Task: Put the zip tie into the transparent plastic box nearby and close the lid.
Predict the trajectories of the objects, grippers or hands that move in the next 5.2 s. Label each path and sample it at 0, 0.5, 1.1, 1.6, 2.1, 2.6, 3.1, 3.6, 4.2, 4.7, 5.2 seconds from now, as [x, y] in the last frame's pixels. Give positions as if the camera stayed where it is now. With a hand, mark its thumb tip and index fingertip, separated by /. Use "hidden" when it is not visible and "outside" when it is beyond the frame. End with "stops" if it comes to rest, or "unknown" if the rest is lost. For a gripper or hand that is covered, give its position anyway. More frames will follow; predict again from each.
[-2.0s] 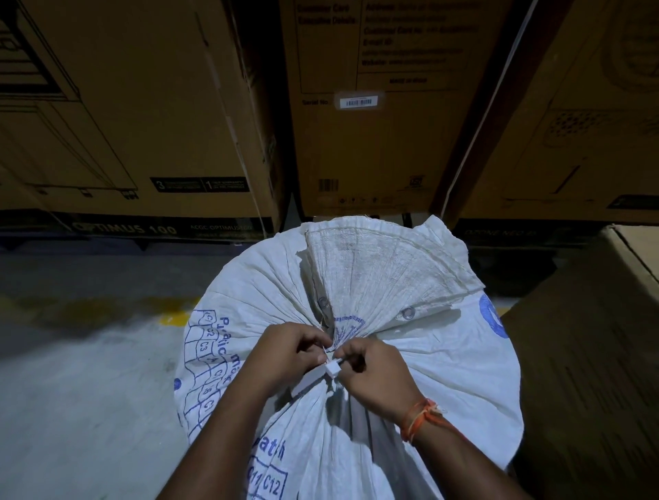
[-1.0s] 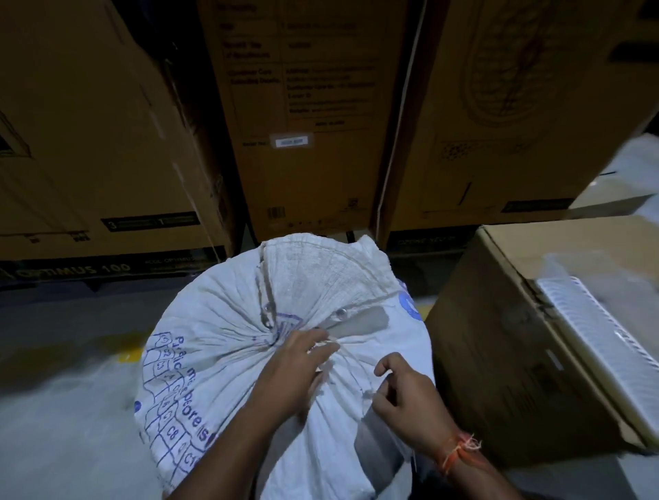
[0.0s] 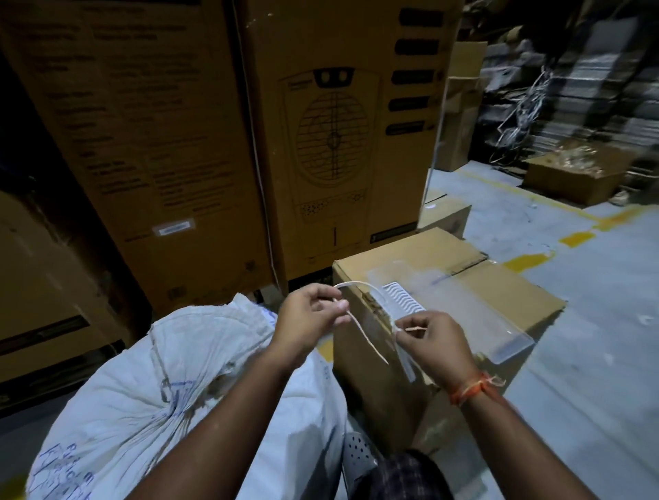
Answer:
white zip tie: [360, 286] [416, 267] [419, 296] [421, 296] [404, 314] [407, 304] [427, 312] [448, 321] stops
transparent plastic box lid: [468, 312] [468, 312] [468, 312] [468, 312] [468, 312] [468, 312] [453, 300] [460, 329] [469, 294] [417, 304] [416, 313]
left hand: [343, 306]/[341, 300] [414, 291]/[404, 282] [414, 294]/[405, 291] [403, 287]/[400, 287] [399, 289]/[401, 289] [393, 281]/[397, 280] [401, 269]/[399, 263] [425, 274]/[436, 268] [435, 219]/[428, 236] [378, 254]/[384, 244] [374, 258]/[372, 252]
right hand: [395, 333]/[395, 330] [441, 298]/[442, 301] [433, 313]/[439, 309] [443, 306]/[442, 317] [407, 312]/[417, 315] [421, 310]/[424, 313] [439, 299]/[435, 303] [498, 347]/[497, 337] [526, 323]/[512, 309] [476, 334]/[481, 326] [435, 349]/[458, 323]

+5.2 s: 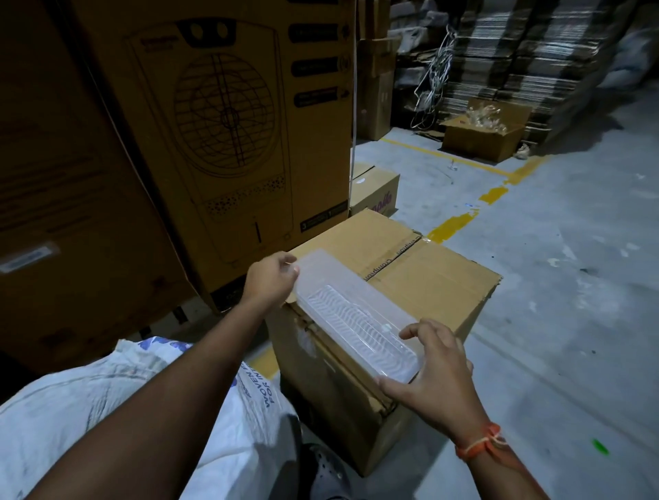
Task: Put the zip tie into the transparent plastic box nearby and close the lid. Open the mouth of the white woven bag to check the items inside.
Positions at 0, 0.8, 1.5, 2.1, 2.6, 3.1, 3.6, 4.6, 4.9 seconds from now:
transparent plastic box lid: [355, 312] [365, 319] [366, 320] [361, 323] [369, 277] stops
white woven bag: [144, 425] [144, 425] [144, 425] [144, 425] [144, 425] outside outside outside outside
left hand: [294, 266]/[293, 257] [294, 276]/[293, 275] [301, 279]/[294, 275] [325, 265]/[336, 265] [294, 303]/[296, 284] outside outside outside/[10, 481] outside
right hand: [377, 382]/[400, 339] [425, 349]/[436, 329] [429, 350]/[444, 331] [428, 343]/[428, 331] [416, 345]/[424, 321] outside [62, 469]/[57, 460] [133, 376]/[128, 373] [101, 395]/[124, 419]

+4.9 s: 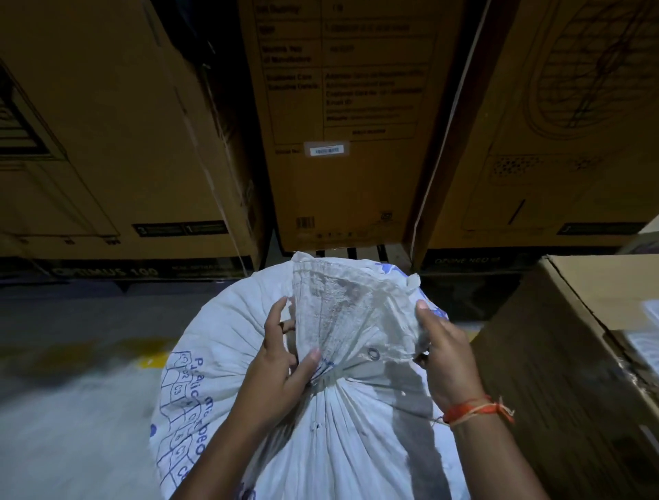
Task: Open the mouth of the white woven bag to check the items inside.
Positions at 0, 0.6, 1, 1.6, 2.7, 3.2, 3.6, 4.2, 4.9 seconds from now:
white woven bag: [314, 381] outside outside outside outside outside [318, 449] [312, 452] [342, 457]
left hand: [317, 347]/[285, 298] [388, 280]/[375, 248] [388, 346]/[416, 305] [246, 393]/[251, 359] [267, 426]/[316, 393] [238, 342]/[225, 302] [214, 399]/[203, 383] [309, 372]/[323, 335] [226, 311]/[231, 318]
right hand: [417, 303]/[405, 333] [384, 423]/[392, 347] outside/[412, 389] [428, 476]/[437, 408] outside/[439, 426] [451, 496]/[443, 418] [445, 494]/[438, 433] [370, 397]/[374, 347] [473, 427]/[446, 427]

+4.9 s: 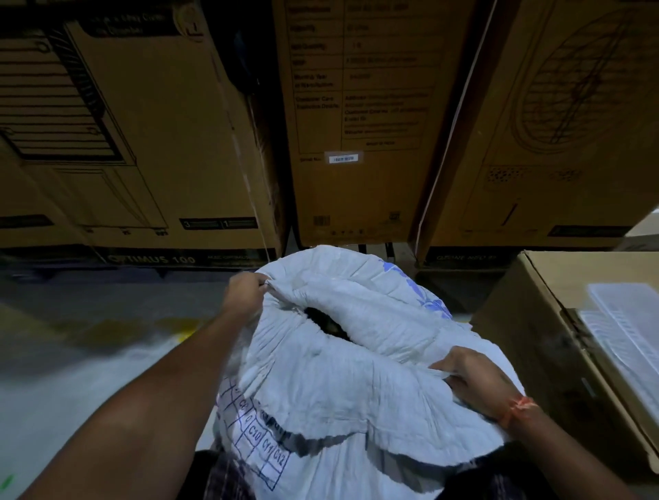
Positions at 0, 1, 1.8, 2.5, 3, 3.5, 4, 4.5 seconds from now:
white woven bag: [355, 371] [341, 365] [338, 342] [336, 357] [339, 360] [339, 357] [343, 365] [343, 380]
left hand: [264, 287]/[267, 292] [338, 391]/[335, 331] [236, 362]/[243, 360] [208, 385]/[222, 368] [320, 306]/[323, 279] [314, 270]/[315, 267] [306, 247]/[286, 254] [298, 288]/[304, 258]
right hand: [452, 375]/[432, 376] [387, 330]/[335, 319] [399, 290]/[394, 290] [440, 298]/[437, 290] [342, 348]/[377, 311] [390, 396]/[384, 376] [452, 451]/[447, 436] [424, 444]/[421, 422]

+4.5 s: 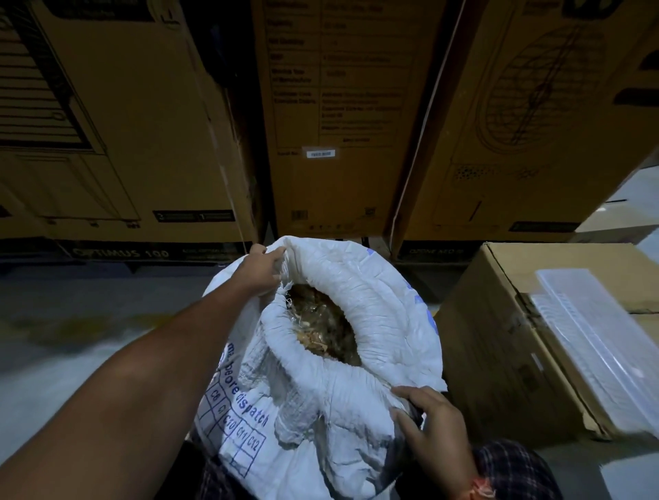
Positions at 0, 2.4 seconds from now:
white woven bag: [319, 363] [320, 344]
left hand: [276, 278]/[281, 249] [240, 335]/[238, 277]
right hand: [394, 417]/[391, 397] [375, 295]/[375, 276]

